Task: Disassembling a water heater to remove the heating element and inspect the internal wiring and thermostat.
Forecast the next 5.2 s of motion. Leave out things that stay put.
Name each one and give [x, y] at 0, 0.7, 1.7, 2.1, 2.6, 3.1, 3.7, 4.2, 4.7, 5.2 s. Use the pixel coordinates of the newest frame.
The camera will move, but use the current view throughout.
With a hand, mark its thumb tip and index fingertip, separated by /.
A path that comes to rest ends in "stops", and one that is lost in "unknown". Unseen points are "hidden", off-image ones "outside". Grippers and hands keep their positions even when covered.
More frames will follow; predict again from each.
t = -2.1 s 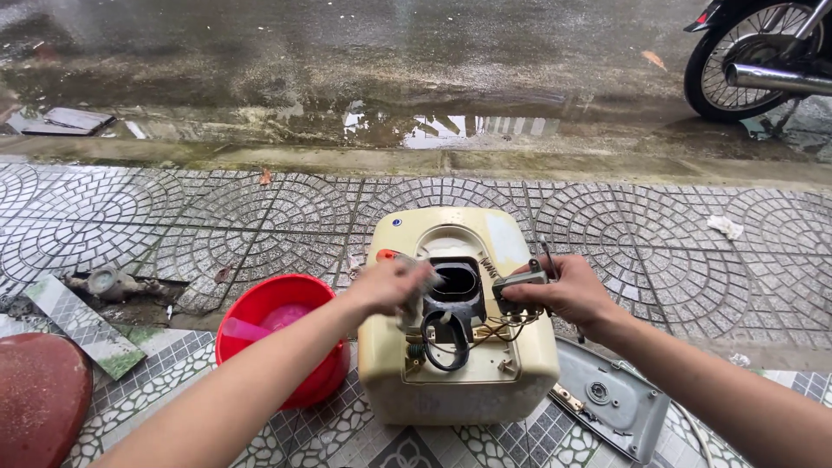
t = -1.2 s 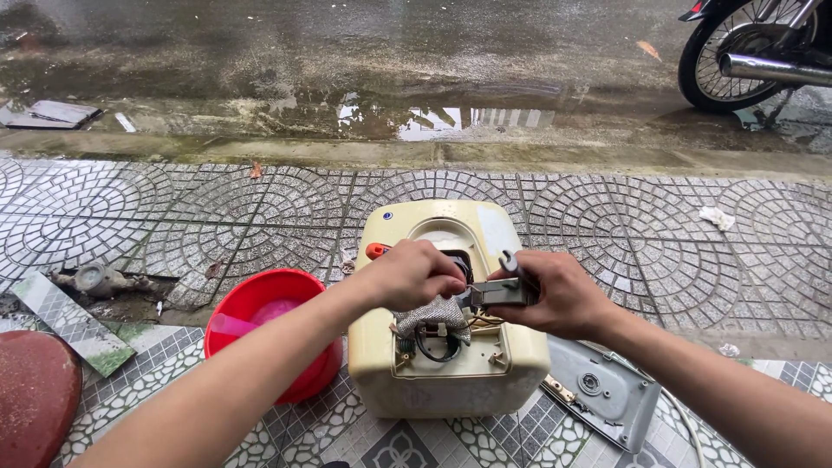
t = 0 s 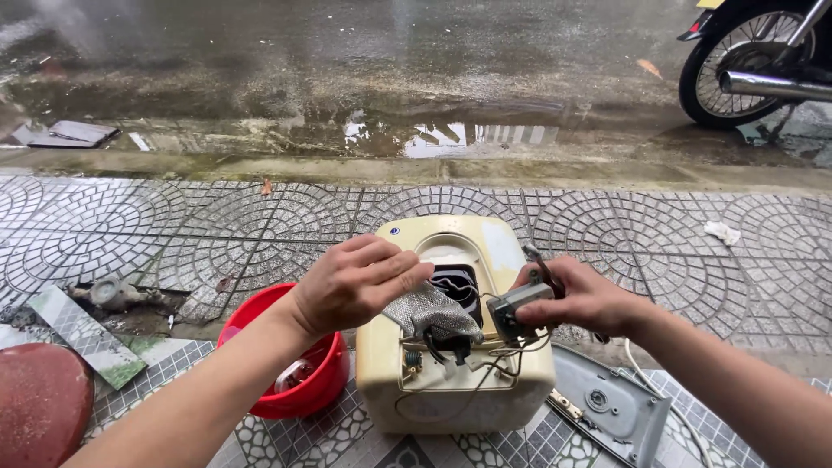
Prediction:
grey metal thermostat with wires: [519, 309] [510, 297] [488, 291] [483, 277] [489, 307] [511, 302] [526, 307] [538, 323] [533, 333] [491, 289]
silver wrench: [543, 270] hidden hidden hidden [521, 270] [540, 261] [556, 268] [559, 274] [548, 292] [533, 286]
left hand: [417, 275]/[425, 269] [408, 282]/[418, 280] [404, 246]/[402, 255] [401, 233]/[403, 238] [397, 202]/[402, 196] [407, 250]/[412, 232] [411, 278]/[399, 262] [394, 291]/[379, 289] [381, 298]/[371, 294] unknown
right hand: [515, 320]/[515, 306] [508, 315]/[519, 291] [503, 307]/[500, 294] [493, 301]/[488, 297] [498, 300]/[481, 290] [521, 324]/[508, 300] [537, 310]/[514, 294] [549, 324]/[527, 317] [542, 322]/[525, 322] [498, 277]/[501, 289]

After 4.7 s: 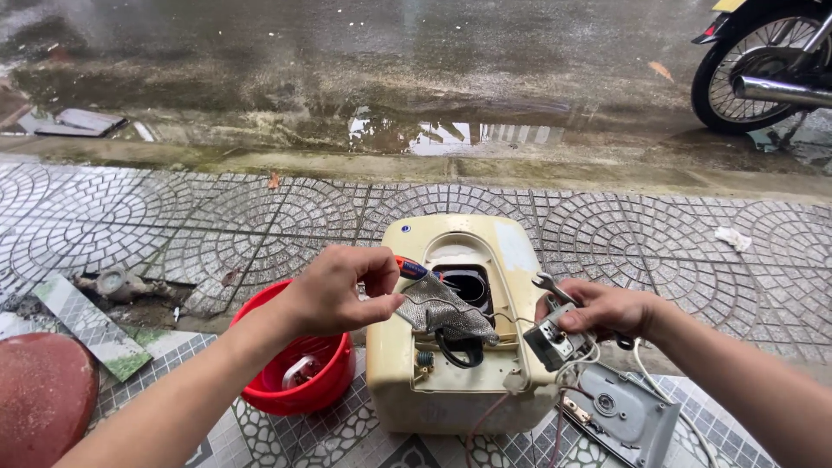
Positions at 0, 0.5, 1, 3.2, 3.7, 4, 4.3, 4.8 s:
grey metal thermostat with wires: [556, 339] [505, 292] [492, 306] [487, 315] stops
silver wrench: [564, 296] [545, 290] [531, 299] [406, 248] [455, 214] [512, 194] [530, 186] [535, 287]
orange and blue screwdriver: [424, 274] [424, 274] [424, 274] [404, 262] [445, 244] [509, 231] [532, 221] [477, 275]
right hand: [558, 327]/[539, 327] [510, 280]/[513, 292] [492, 298]/[506, 304] [411, 273]/[419, 257] [431, 237]/[440, 216] [472, 211]/[489, 185] [489, 198]/[500, 184] [474, 234]/[462, 236]

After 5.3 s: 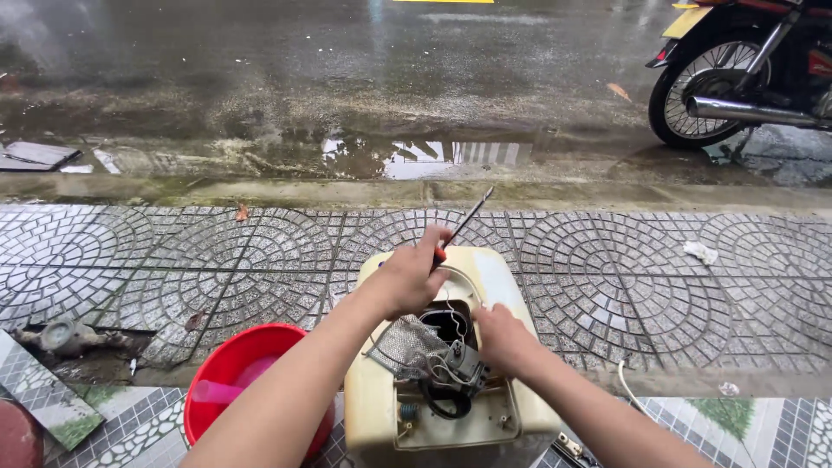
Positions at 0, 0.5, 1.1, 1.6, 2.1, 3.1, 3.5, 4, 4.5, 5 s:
grey metal thermostat with wires: [462, 364] [458, 355] [457, 315] [476, 260] [492, 241] [477, 252] [497, 240] [481, 246] [482, 241] [490, 258]
orange and blue screwdriver: [441, 252] [427, 296] [437, 301] [446, 246] [449, 265] [444, 281] [461, 259] [443, 268] [444, 282] [440, 300]
left hand: [448, 276]/[448, 247] [435, 299]/[438, 297] [449, 295]/[447, 289] [452, 236]/[444, 240] [467, 233]/[454, 242] [456, 250]/[444, 255] [468, 234]/[460, 242] [455, 234]/[449, 243] [466, 249]/[459, 263] [473, 265]/[457, 276]
right hand: [484, 341]/[472, 317] [438, 367]/[475, 358] [441, 355]/[452, 307] [478, 267]/[484, 249] [483, 260]/[474, 256] [467, 257]/[482, 261] [489, 246]/[506, 237] [512, 256]/[530, 218] [474, 272]/[470, 270] [478, 285]/[470, 259]

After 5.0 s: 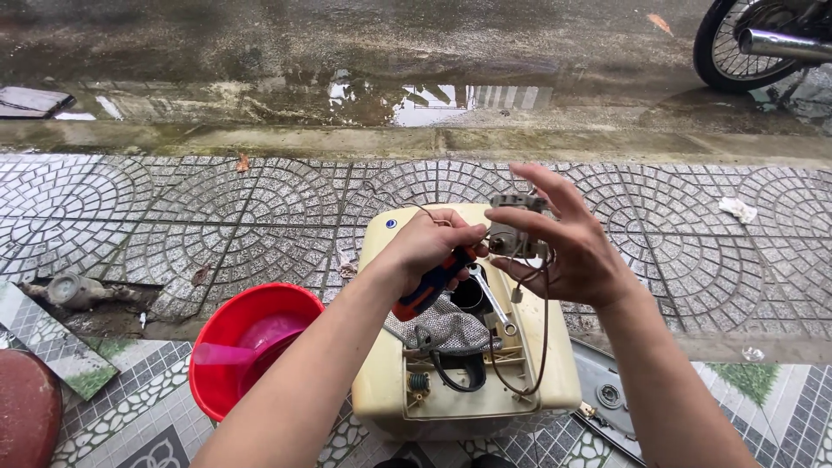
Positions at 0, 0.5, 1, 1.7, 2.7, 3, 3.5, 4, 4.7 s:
grey metal thermostat with wires: [516, 225] [511, 228] [525, 228] [549, 225] [513, 229] [524, 224] [514, 234] [518, 242] [520, 249]
orange and blue screwdriver: [452, 266] [463, 247] [476, 245] [471, 239] [455, 270] [477, 235] [477, 221] [478, 221] [470, 249]
left hand: [491, 228]/[472, 240] [472, 218]/[464, 223] [484, 210]/[476, 215] [485, 214]/[478, 218] [483, 233]/[472, 237] [484, 225]/[470, 228] [488, 203]/[475, 213] [492, 202]/[477, 207] [482, 253]/[472, 255]
right hand: [497, 252]/[490, 223] [494, 258]/[493, 224] [494, 254]/[515, 231] [544, 226]/[554, 214] [498, 229]/[521, 218] [519, 205]/[543, 209] [539, 192]/[524, 219] [511, 258]/[525, 200] [508, 225]/[526, 183]

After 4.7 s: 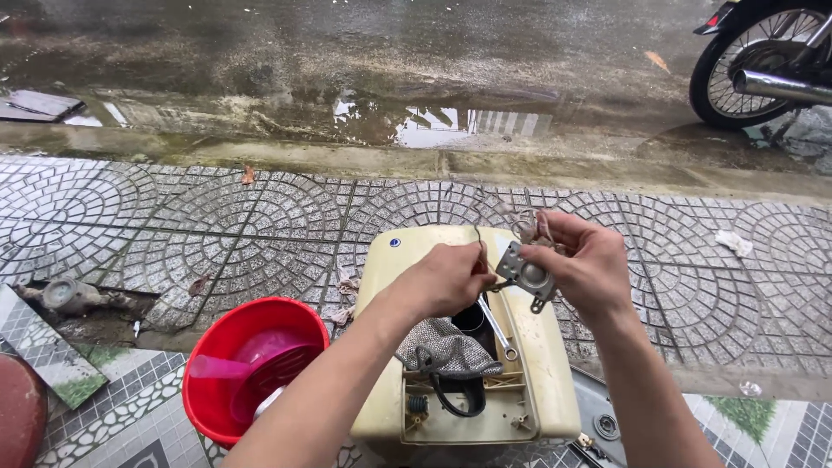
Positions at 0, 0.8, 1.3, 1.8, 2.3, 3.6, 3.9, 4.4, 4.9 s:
grey metal thermostat with wires: [529, 273] [561, 272] [569, 296] [573, 303] [541, 300] [555, 296] [550, 309] [542, 296] [542, 307]
orange and blue screwdriver: [478, 270] [470, 327] [518, 299] [508, 312] [496, 292] [509, 285] [478, 310] [481, 285] [483, 289]
left hand: [491, 275]/[480, 277] [519, 300]/[513, 306] [539, 296]/[534, 287] [536, 287]/[531, 294] [505, 280]/[503, 282] [508, 288]/[525, 284] [520, 319]/[524, 304] [510, 282]/[501, 276] [509, 298]/[511, 274]
right hand: [518, 249]/[537, 208] [547, 294]/[538, 263] [551, 261]/[541, 274] [588, 281]/[538, 239] [550, 293]/[530, 276] [562, 262]/[549, 263] [554, 278]/[543, 280] [550, 261]/[538, 265] [545, 273]/[535, 279]

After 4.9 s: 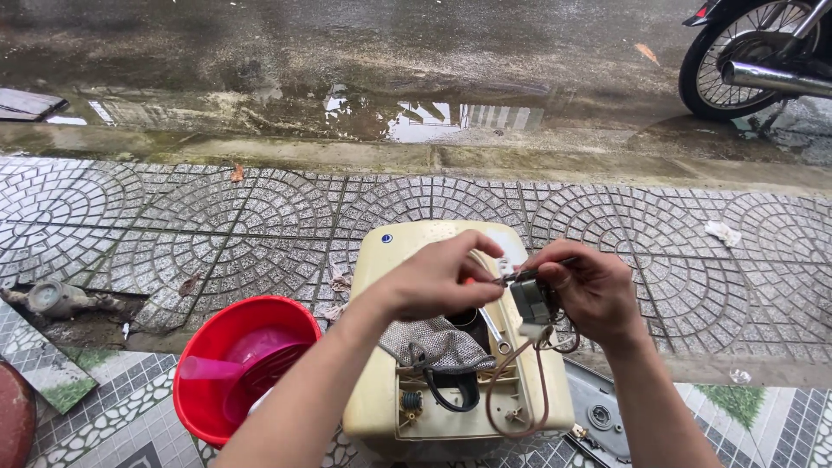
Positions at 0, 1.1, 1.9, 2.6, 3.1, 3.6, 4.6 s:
grey metal thermostat with wires: [533, 299] [539, 291] [548, 294] [553, 317] [559, 294] [551, 316] [535, 293]
orange and blue screwdriver: [474, 282] [456, 280] [457, 280] [471, 313] [482, 282] [478, 315] [473, 276]
left hand: [501, 291]/[502, 267] [509, 255]/[476, 248] [518, 280]/[494, 271] [515, 339]/[504, 341] [512, 283]/[503, 276] [523, 281]/[515, 286] [494, 219]/[488, 225]
right hand: [536, 265]/[526, 271] [557, 256]/[539, 262] [571, 255]/[552, 263] [582, 287]/[560, 284] [584, 256]/[572, 262] [569, 277]/[553, 283] [558, 257]/[546, 267]

